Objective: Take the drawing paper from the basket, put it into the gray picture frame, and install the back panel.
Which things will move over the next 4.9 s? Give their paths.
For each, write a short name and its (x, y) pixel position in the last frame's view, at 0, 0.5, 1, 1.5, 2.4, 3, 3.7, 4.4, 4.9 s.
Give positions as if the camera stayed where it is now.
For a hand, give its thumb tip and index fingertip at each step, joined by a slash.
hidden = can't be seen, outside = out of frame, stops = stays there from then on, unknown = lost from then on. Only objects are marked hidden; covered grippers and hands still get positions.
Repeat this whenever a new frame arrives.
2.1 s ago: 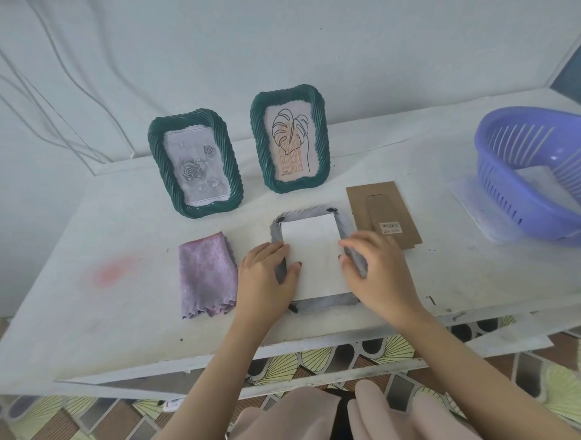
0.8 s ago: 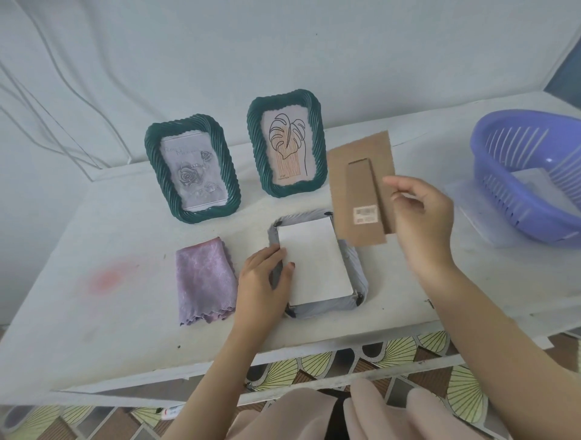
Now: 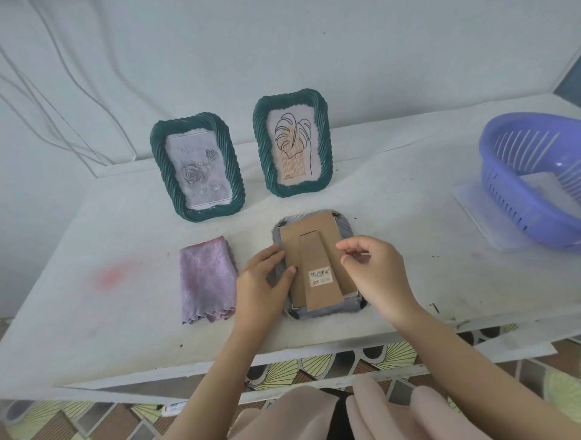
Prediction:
left hand: (292, 267)/(285, 249) (295, 267)/(288, 248) (294, 268)/(286, 247) (288, 256)/(283, 242) (291, 242)/(283, 213) (290, 243)/(288, 221) (304, 267)/(314, 246) (299, 314)/(318, 277) (301, 303)/(314, 277)
right hand: (347, 254)/(335, 244) (348, 260)/(340, 247) (342, 255)/(337, 231) (340, 246)/(336, 222) (335, 233)/(329, 205) (336, 233)/(327, 210) (361, 286)/(342, 262) (355, 305)/(337, 278) (356, 300)/(344, 284)

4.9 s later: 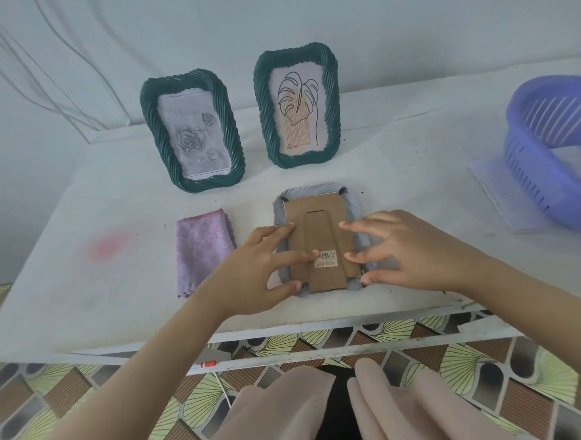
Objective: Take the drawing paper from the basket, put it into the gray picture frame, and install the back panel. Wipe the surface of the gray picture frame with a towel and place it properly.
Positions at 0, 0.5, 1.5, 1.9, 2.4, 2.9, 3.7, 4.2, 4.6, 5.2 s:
gray picture frame: (323, 238) (323, 238) (323, 238) (323, 238) (317, 233) (290, 219) (320, 236) stops
brown cardboard back panel: (322, 241) (322, 241) (321, 239) (321, 239) (317, 234) (281, 270) hidden hidden hidden hidden
purple folded towel: (203, 249) (203, 249) (203, 249) (203, 249) (203, 249) (203, 249) (203, 249) (203, 249) (219, 256) (321, 234)
flower drawing paper: hidden hidden hidden hidden hidden hidden (327, 241) (313, 238) stops
left hand: (301, 280)/(316, 253) (295, 273)/(313, 253) (295, 270)/(314, 253) (293, 270)/(314, 253) (327, 240)/(322, 230) (303, 188)/(300, 176) (277, 236)/(271, 220) (191, 236)/(179, 206) (201, 237)/(214, 224) (290, 224)/(295, 196)
right hand: (359, 279)/(347, 262) (357, 280)/(341, 262) (356, 267)/(347, 261) (360, 266)/(345, 255) (385, 210)/(370, 199) (365, 204)/(350, 193) (357, 226)/(359, 208) (355, 226)/(359, 211) (357, 228)/(359, 208) (328, 226)/(328, 176)

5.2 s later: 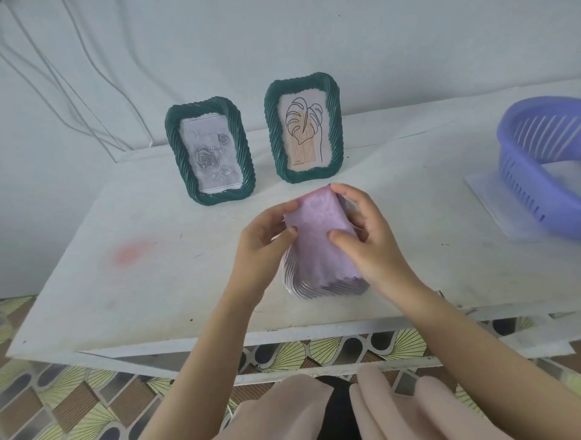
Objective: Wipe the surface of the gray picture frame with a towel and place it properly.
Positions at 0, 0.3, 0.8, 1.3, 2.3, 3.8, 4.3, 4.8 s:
purple folded towel: (322, 238) (336, 246) (325, 218) (334, 237) (322, 255) (233, 259) (219, 257) (219, 257)
flower drawing paper: (312, 235) (312, 235) (312, 235) (312, 235) (312, 235) (312, 235) (318, 234) (329, 234)
left hand: (295, 231)/(300, 206) (317, 291)/(300, 235) (318, 293)/(290, 232) (315, 291)/(290, 232) (316, 292)/(290, 236) (216, 253)/(233, 235) (313, 282)/(292, 225) (302, 260)/(298, 208)
right hand: (331, 233)/(329, 187) (346, 240)/(334, 215) (314, 238)/(309, 218) (339, 243)/(322, 228) (329, 266)/(319, 269) (350, 243)/(353, 219) (353, 243)/(358, 207) (362, 246)/(366, 192)

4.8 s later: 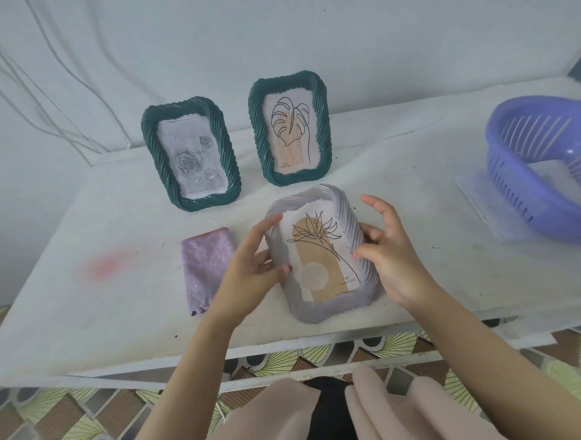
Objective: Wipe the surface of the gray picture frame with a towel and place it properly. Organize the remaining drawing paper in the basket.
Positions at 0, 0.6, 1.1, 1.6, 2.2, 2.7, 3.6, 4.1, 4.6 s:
gray picture frame: (320, 253) (349, 229) (393, 182) (407, 106) (400, 107) (398, 108) (416, 106) stops
purple plastic basket: (541, 168) (541, 168) (541, 168) (541, 168) (541, 168) (541, 168) outside outside outside
stack of white drawing papers: (488, 206) (488, 206) (488, 206) (488, 206) (488, 206) (488, 206) (488, 206) (488, 206) (507, 206)
flower drawing paper: (320, 251) (363, 222) (415, 165) (420, 89) (410, 93) (406, 100) (422, 105) stops
left hand: (291, 270)/(286, 216) (308, 233)/(301, 173) (341, 193)/(345, 131) (353, 130)/(361, 67) (357, 124)/(362, 68) (356, 150)/(358, 103) (434, 194)/(441, 172) (489, 195)/(462, 153) (480, 192)/(472, 159)
right hand: (354, 253)/(356, 197) (400, 220)/(402, 165) (442, 150)/(449, 107) (450, 61)/(439, 51) (429, 86)/(434, 61) (422, 121)/(440, 82) (529, 167)/(527, 121) outside outside

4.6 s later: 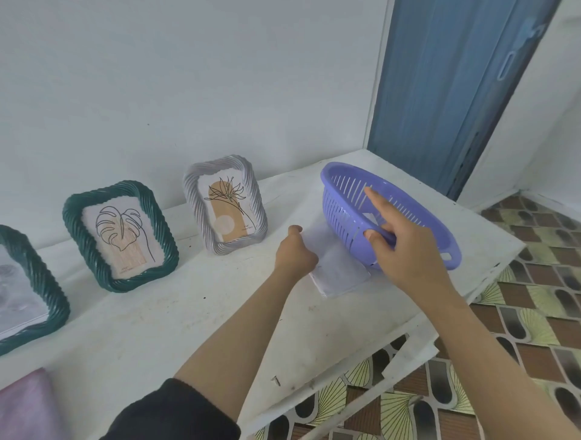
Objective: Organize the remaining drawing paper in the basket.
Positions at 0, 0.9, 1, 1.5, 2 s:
purple plastic basket: (389, 218) (389, 233) stops
stack of white drawing papers: (334, 261) (309, 187) (326, 189) (363, 190) (366, 221)
left hand: (307, 257)/(299, 228) (278, 203)/(278, 171) (299, 206)/(293, 174) (331, 194)/(336, 175) (334, 251)/(329, 229)
right hand: (367, 226)/(368, 184) (370, 226)/(352, 222) (366, 218)/(346, 218) (365, 229)/(354, 198) (396, 221)/(386, 211)

